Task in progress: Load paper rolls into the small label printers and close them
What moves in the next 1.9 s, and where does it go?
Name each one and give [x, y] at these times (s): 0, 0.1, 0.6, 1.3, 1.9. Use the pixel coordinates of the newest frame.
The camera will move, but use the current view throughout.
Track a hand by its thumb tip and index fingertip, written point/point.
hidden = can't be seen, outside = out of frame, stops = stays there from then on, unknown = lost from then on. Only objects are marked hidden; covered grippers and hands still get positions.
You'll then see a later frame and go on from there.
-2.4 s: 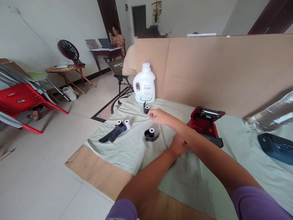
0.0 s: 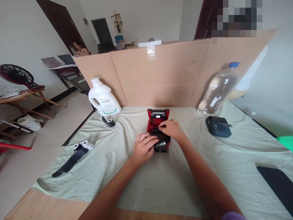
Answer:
left hand: [151, 144]/[159, 141] [151, 143]/[159, 141] [151, 144]/[160, 141] [152, 143]/[151, 131] [152, 143]/[152, 132]
right hand: [161, 128]/[159, 128] [164, 123]/[163, 124] [167, 123]/[164, 120] [167, 132]/[170, 117] [167, 131]/[167, 120]

